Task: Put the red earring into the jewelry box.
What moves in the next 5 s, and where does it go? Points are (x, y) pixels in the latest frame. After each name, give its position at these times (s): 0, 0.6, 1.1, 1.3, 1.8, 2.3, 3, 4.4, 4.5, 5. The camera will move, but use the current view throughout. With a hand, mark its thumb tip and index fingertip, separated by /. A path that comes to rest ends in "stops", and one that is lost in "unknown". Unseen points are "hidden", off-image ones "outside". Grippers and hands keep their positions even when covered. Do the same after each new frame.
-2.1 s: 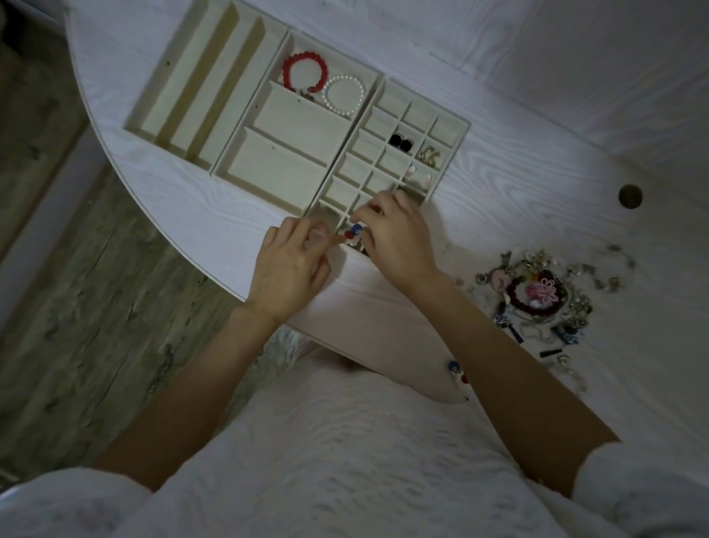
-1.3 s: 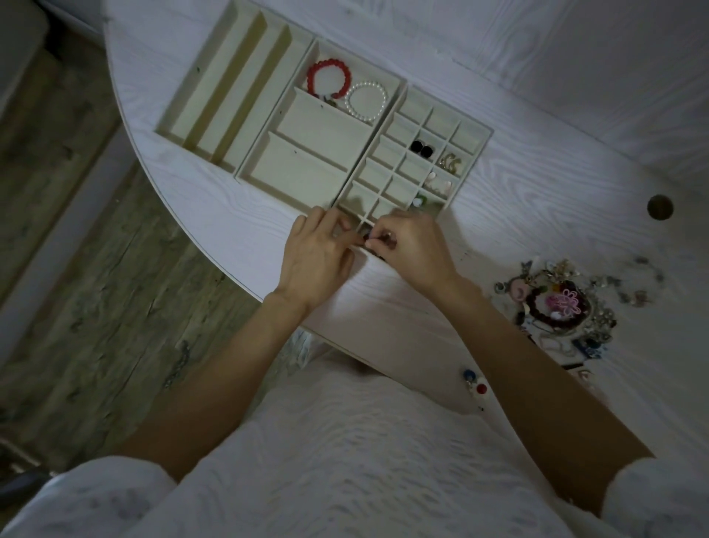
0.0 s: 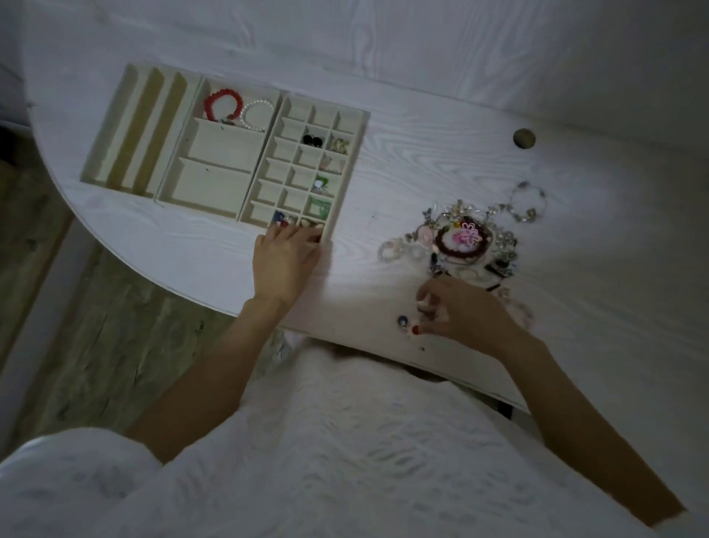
red and white flower earring: (415, 329) (388, 257) (282, 214) (280, 207) (296, 208) (291, 223) stops
left hand: (314, 247)/(314, 236) (318, 249)/(320, 234) (285, 236)/(284, 220) (284, 224)/(282, 214) (286, 229)/(282, 209) (272, 227)/(275, 208) (285, 229)/(281, 221) (273, 213)/(271, 218) (277, 220)/(275, 221) (286, 226)/(282, 225)
right hand: (416, 326)/(419, 301) (378, 256)/(385, 248) (283, 216)/(285, 209) (283, 213)/(285, 206) (300, 215)/(297, 204) (307, 217)/(304, 211) (305, 224)/(309, 222) (300, 226)/(303, 220) (299, 228)/(308, 223) (292, 225)/(304, 225)

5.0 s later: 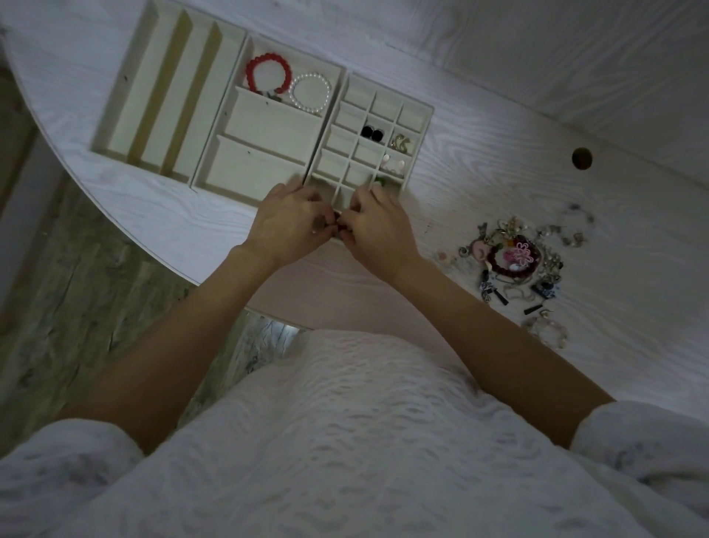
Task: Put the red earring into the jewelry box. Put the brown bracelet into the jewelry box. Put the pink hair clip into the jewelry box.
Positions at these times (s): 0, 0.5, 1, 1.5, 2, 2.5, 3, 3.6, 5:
brown bead bracelet: (514, 256) (514, 256) (514, 256) (514, 256) (515, 258) (517, 260) (543, 244) (323, 165) (251, 123)
left hand: (332, 228)/(326, 226) (335, 239)/(332, 231) (334, 217)/(330, 214) (322, 227)/(323, 223) (355, 261)/(362, 240) (367, 257)/(364, 252) (370, 254)/(373, 245) (298, 182)/(301, 168) (238, 131)/(238, 137)
right hand: (339, 227)/(351, 228) (348, 223)/(352, 224) (350, 221)/(347, 224) (354, 226)/(349, 224) (480, 258)/(472, 251) (510, 262)/(514, 257) (550, 224)/(548, 223) (338, 148)/(335, 131) (279, 148)/(264, 142)

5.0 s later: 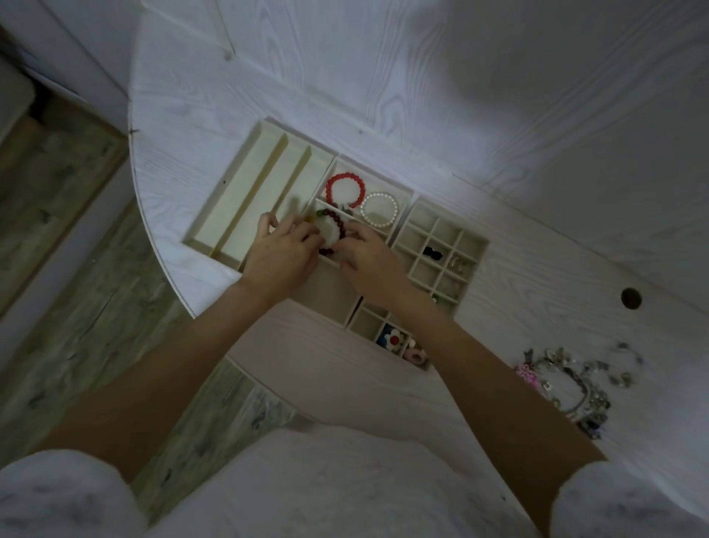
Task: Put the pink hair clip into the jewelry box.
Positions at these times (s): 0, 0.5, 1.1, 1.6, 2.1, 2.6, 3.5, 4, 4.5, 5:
pink hair clip: (530, 375) (533, 374) (537, 372) (595, 384) (444, 317) (417, 296) (413, 292) (411, 291) (416, 296) (416, 296)
pink hair clip: (522, 373) (522, 373) (522, 373) (522, 373) hidden hidden hidden hidden hidden (553, 386)
left hand: (315, 243)/(312, 243) (422, 356)/(420, 331) (418, 361)/(436, 336) (416, 366)/(435, 341) (372, 349)/(372, 330) (368, 326)/(369, 311) (401, 304)/(401, 293) (400, 305)/(398, 294) (415, 316)/(410, 300) (427, 369)/(428, 342)
right hand: (348, 261)/(334, 252) (514, 372)/(511, 360) (547, 366)/(539, 372) (601, 378)/(595, 379) (446, 311)/(443, 314) (441, 294)/(429, 289) (420, 300)/(423, 301) (415, 295)/(418, 304) (491, 325)/(483, 309) (549, 383)/(555, 385)

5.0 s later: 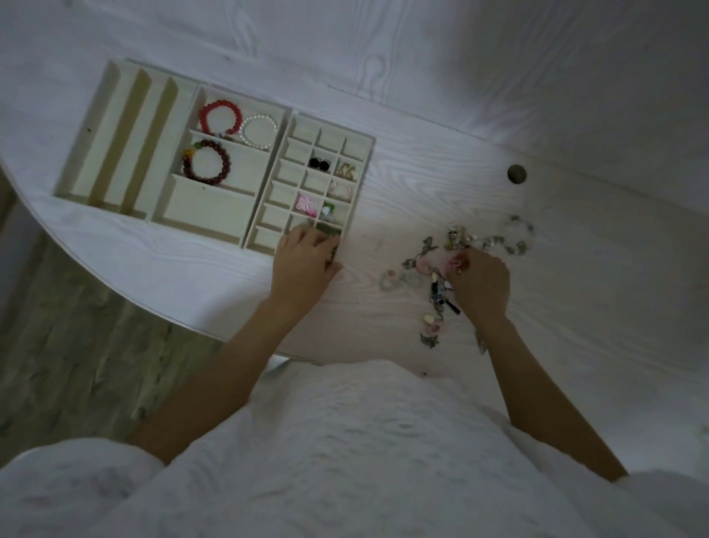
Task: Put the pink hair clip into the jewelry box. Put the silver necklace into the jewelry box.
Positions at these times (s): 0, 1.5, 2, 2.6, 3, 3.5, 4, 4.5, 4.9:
pink hair clip: (454, 265) (299, 194) (298, 203) (302, 204) (302, 204) stops
left hand: (334, 274)/(330, 248) (262, 228)/(263, 219) (264, 231)/(266, 215) (264, 232)/(266, 214) (264, 233)/(267, 215) (278, 238)/(269, 221) (332, 270)/(322, 251) (327, 275)/(332, 248) (327, 273)/(333, 247)
right hand: (449, 263)/(459, 266) (313, 186)/(306, 185) (305, 203)/(300, 198) (322, 207)/(313, 204) (317, 206)/(314, 207) (326, 204)/(319, 201) (444, 265)/(444, 253) (415, 233)/(412, 233) (414, 223)/(419, 227)

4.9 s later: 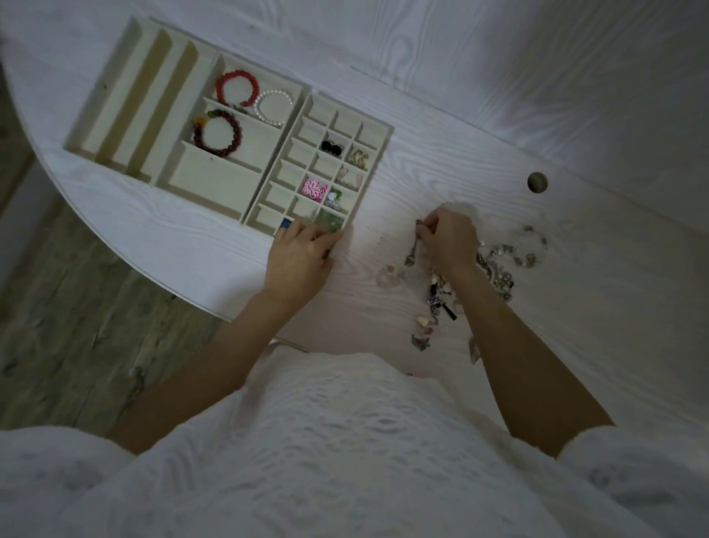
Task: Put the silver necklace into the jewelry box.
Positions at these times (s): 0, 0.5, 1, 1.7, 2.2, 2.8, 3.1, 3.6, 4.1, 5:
silver chain necklace: (414, 244) (406, 243) (427, 229) (353, 254) (188, 160) (94, 79) (107, 84) (106, 91) (107, 86) (112, 89)
left hand: (325, 260)/(334, 235) (330, 259)/(334, 233) (388, 252)/(402, 245) (266, 253)/(274, 261) (124, 221)/(129, 217) (60, 147)/(55, 140) (72, 140)/(67, 143) (50, 144)/(65, 142) (72, 155)/(92, 154) (59, 132)/(68, 141)
right hand: (421, 221)/(426, 226) (412, 218)/(416, 220) (452, 199)/(454, 196) (426, 251)/(421, 252) (258, 112)/(249, 96) (139, 22)/(129, 10) (126, 10)/(130, 15) (135, 15)/(134, 10) (144, 19)/(149, 33) (139, 23)/(140, 8)

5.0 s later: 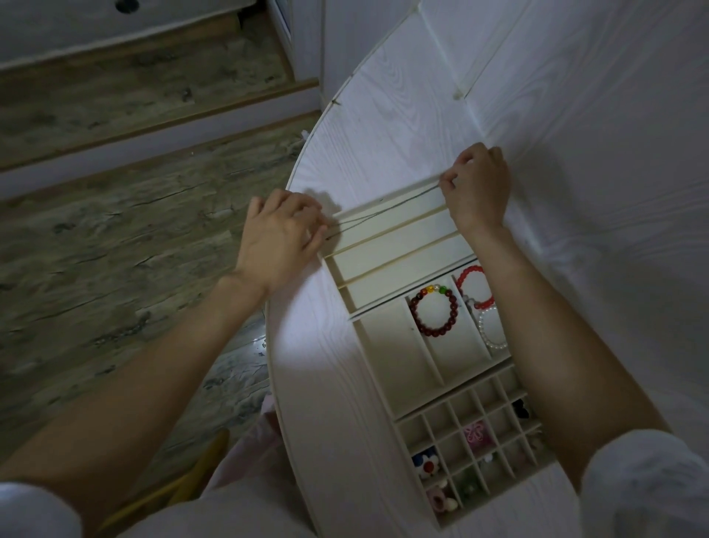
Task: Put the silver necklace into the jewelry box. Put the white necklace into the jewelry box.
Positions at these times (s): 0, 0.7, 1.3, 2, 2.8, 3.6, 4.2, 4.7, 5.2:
white bead necklace: outside outside outside outside outside outside (474, 404) (419, 370) (401, 357)
left hand: (324, 224)/(318, 224) (315, 226)/(317, 221) (302, 232)/(304, 228) (329, 265)/(328, 265) outside outside (452, 382)/(460, 363) (378, 338)/(387, 316) (374, 358)/(360, 344)
right hand: (448, 175)/(458, 165) (457, 179)/(458, 178) (453, 176)/(459, 173) (487, 190)/(475, 192) outside outside (490, 395)/(498, 385) (428, 362)/(425, 346) (413, 367)/(403, 349)

